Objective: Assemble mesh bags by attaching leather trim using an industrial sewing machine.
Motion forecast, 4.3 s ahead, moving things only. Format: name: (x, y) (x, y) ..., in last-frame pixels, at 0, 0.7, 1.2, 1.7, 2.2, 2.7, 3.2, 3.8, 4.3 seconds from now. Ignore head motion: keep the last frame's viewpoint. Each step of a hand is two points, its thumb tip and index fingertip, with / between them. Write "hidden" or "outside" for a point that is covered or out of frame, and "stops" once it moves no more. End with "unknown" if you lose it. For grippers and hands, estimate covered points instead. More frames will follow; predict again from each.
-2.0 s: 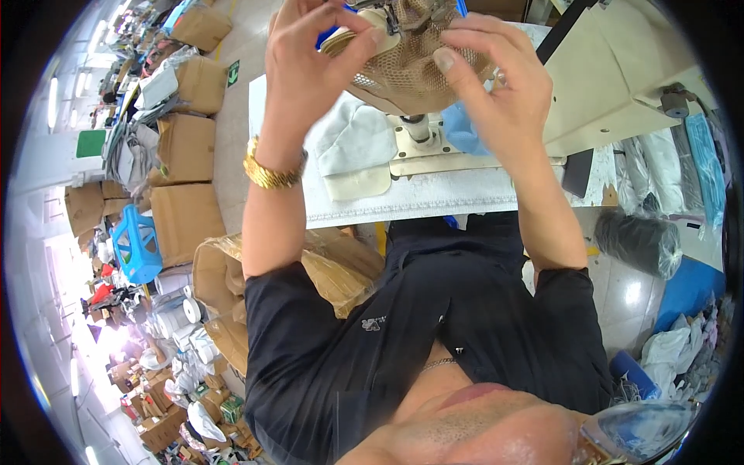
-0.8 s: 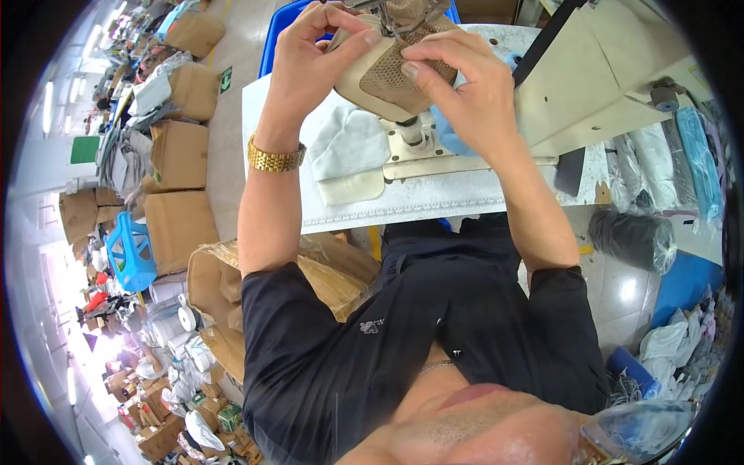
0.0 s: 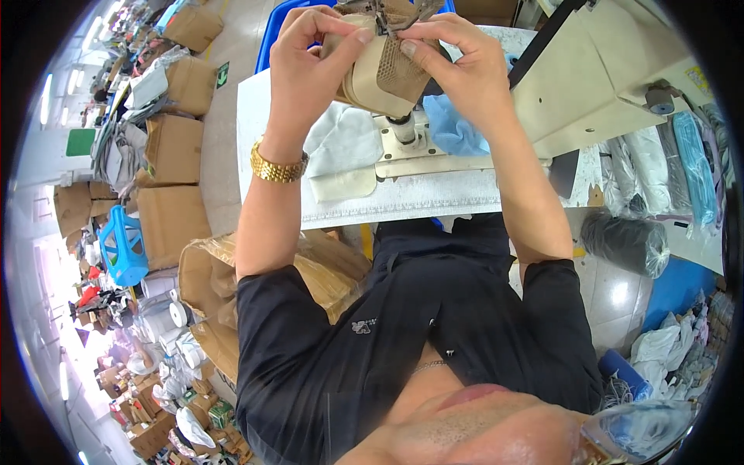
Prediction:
tan mesh bag with beige leather trim: (388, 60) (383, 55) (394, 53) (396, 46) (399, 43) (403, 40) (411, 40) (415, 40) (423, 42)
left hand: (360, 36)/(350, 38) (352, 89)/(370, 69) (367, 81)/(379, 69) (371, 71)/(379, 59) (378, 80)/(382, 64) (377, 72)/(382, 59) (375, 71)/(383, 62) (375, 64)/(378, 56) (372, 63)/(378, 52)
right hand: (411, 50)/(404, 34) (417, 131)/(374, 135) (447, 94)/(417, 83) (454, 84)/(419, 69) (448, 84)/(415, 73) (459, 69)/(437, 60) (460, 75)/(444, 65) (457, 72)/(446, 67) (456, 82)/(441, 73)

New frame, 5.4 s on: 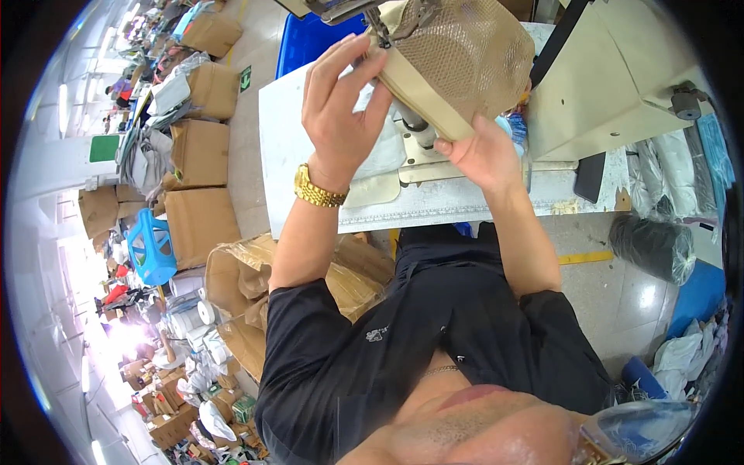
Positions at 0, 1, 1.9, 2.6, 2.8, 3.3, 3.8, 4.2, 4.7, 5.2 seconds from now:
tan mesh bag with beige leather trim: (456, 64) (465, 82) (470, 93) (469, 83) (469, 81) (469, 80) (469, 76) (471, 89) (462, 86) (461, 82)
right hand: (483, 118)/(454, 92) (439, 165)/(425, 148) (510, 146)/(518, 115) (513, 129)/(513, 106) (513, 128)/(510, 103) (512, 122)/(508, 94) (508, 115)/(508, 85) (525, 107)/(527, 57) (513, 129)/(505, 100) (513, 103)/(502, 81)

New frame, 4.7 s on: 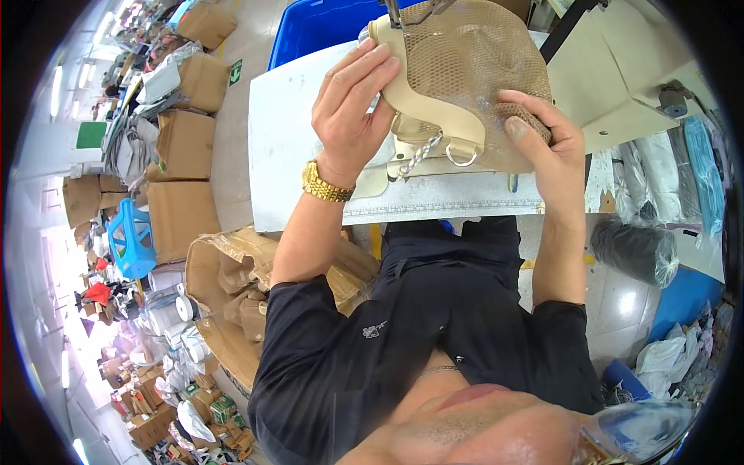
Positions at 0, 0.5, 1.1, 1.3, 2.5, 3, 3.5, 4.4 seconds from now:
tan mesh bag with beige leather trim: (460, 81) (459, 78) (457, 70) (458, 69) (467, 62) (464, 67) (460, 80) (443, 84)
left hand: (393, 78)/(399, 62) (390, 65)/(396, 48) (388, 61)/(391, 49) (388, 58)/(392, 47) (416, 50)/(438, 49) (426, 68)/(451, 65) (457, 101)/(459, 87) (396, 73)/(402, 60)
right hand: (507, 125)/(500, 98) (508, 101)/(498, 79) (506, 88)/(494, 71) (506, 86)/(493, 73) (489, 55)/(480, 34) (492, 94)/(484, 51) (474, 109)/(475, 65) (467, 89)/(452, 50)

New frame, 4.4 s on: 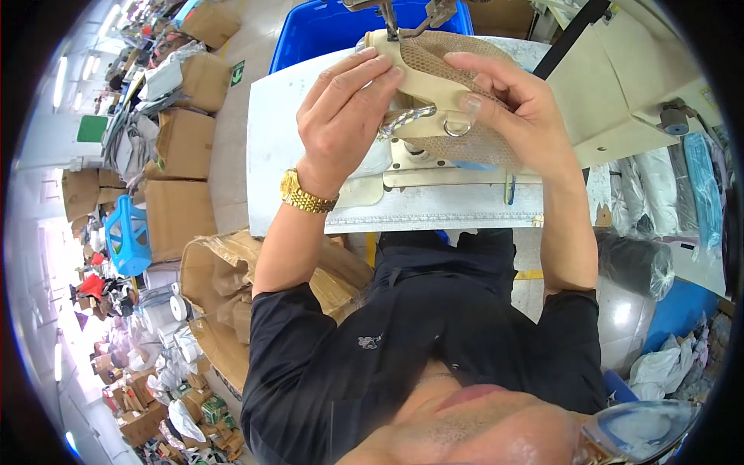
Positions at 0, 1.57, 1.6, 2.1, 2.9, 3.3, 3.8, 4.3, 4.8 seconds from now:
tan mesh bag with beige leather trim: (439, 95) (438, 102) (438, 103) (427, 112) (391, 126) (386, 123) (384, 116) (376, 111) (375, 109)
left hand: (392, 84)/(398, 71) (379, 73)/(392, 56) (378, 74)/(392, 56) (393, 77)/(380, 59) (378, 53)/(365, 36) (388, 82)/(371, 36) (378, 67)/(374, 34) (376, 71)/(362, 24) (372, 53)/(378, 11)
right hand: (463, 102)/(450, 61) (450, 92)/(431, 53) (450, 92)/(431, 53) (431, 98)/(428, 55) (416, 105)/(422, 64) (406, 112)/(417, 58) (405, 100)/(416, 51) (398, 90)/(411, 45) (394, 81)/(409, 41)

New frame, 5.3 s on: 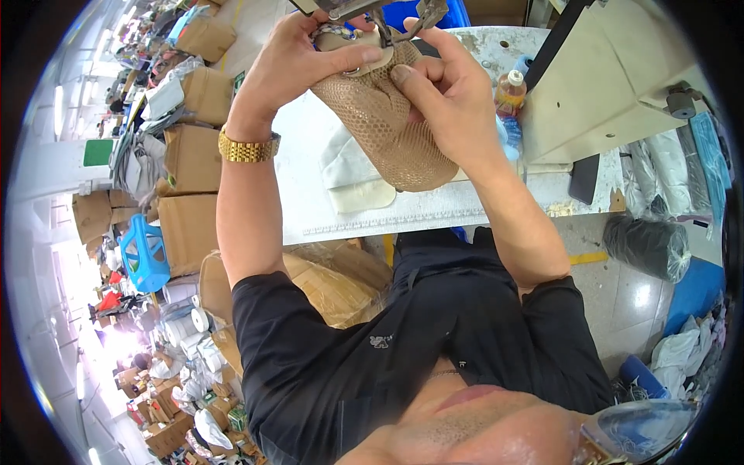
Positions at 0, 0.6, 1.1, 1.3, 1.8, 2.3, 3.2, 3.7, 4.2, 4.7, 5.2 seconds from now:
tan mesh bag with beige leather trim: (381, 112) (383, 108) (381, 111) (390, 109) (389, 91) (395, 98) (408, 91) (404, 92) (403, 91) (402, 82) (410, 76)
left hand: (355, 71)/(362, 5) (367, 51)/(366, 34) (364, 48)/(357, 25) (368, 54)/(359, 43) (367, 56)/(366, 42) (376, 64)/(374, 52) (379, 57)/(371, 48) (388, 65)/(374, 44) (380, 57)/(379, 43) (379, 49)/(373, 35) (373, 49)/(370, 42)
right hand: (397, 75)/(402, 31) (405, 77)/(410, 63) (399, 69)/(406, 53) (412, 62)/(415, 49) (403, 140)/(408, 114) (422, 99)/(425, 91) (429, 64)/(431, 37) (413, 61)/(424, 50) (412, 59)/(427, 50) (414, 47)/(416, 32) (439, 60)/(444, 35)

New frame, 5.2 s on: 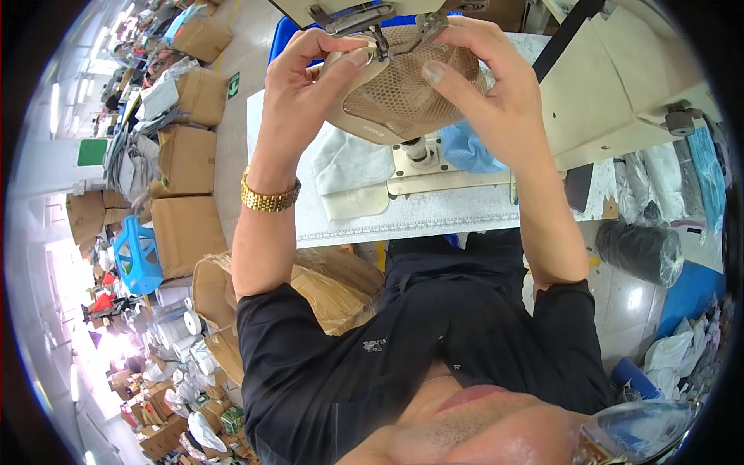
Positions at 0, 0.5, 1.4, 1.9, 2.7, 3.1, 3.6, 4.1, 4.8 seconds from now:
tan mesh bag with beige leather trim: (402, 86) (393, 81) (395, 70) (409, 69) (416, 59) (425, 61) (433, 60) (449, 72) (455, 89)
left hand: (364, 58)/(361, 50) (365, 62)/(356, 56) (364, 62)/(345, 64) (378, 106)/(391, 96) (379, 85)/(383, 71) (379, 87)/(386, 75) (380, 88)/(382, 75) (374, 86)/(374, 73) (368, 94)/(374, 75)
right hand: (432, 70)/(437, 44) (438, 72)/(440, 34) (421, 126)/(377, 142) (457, 111)/(424, 98) unknown

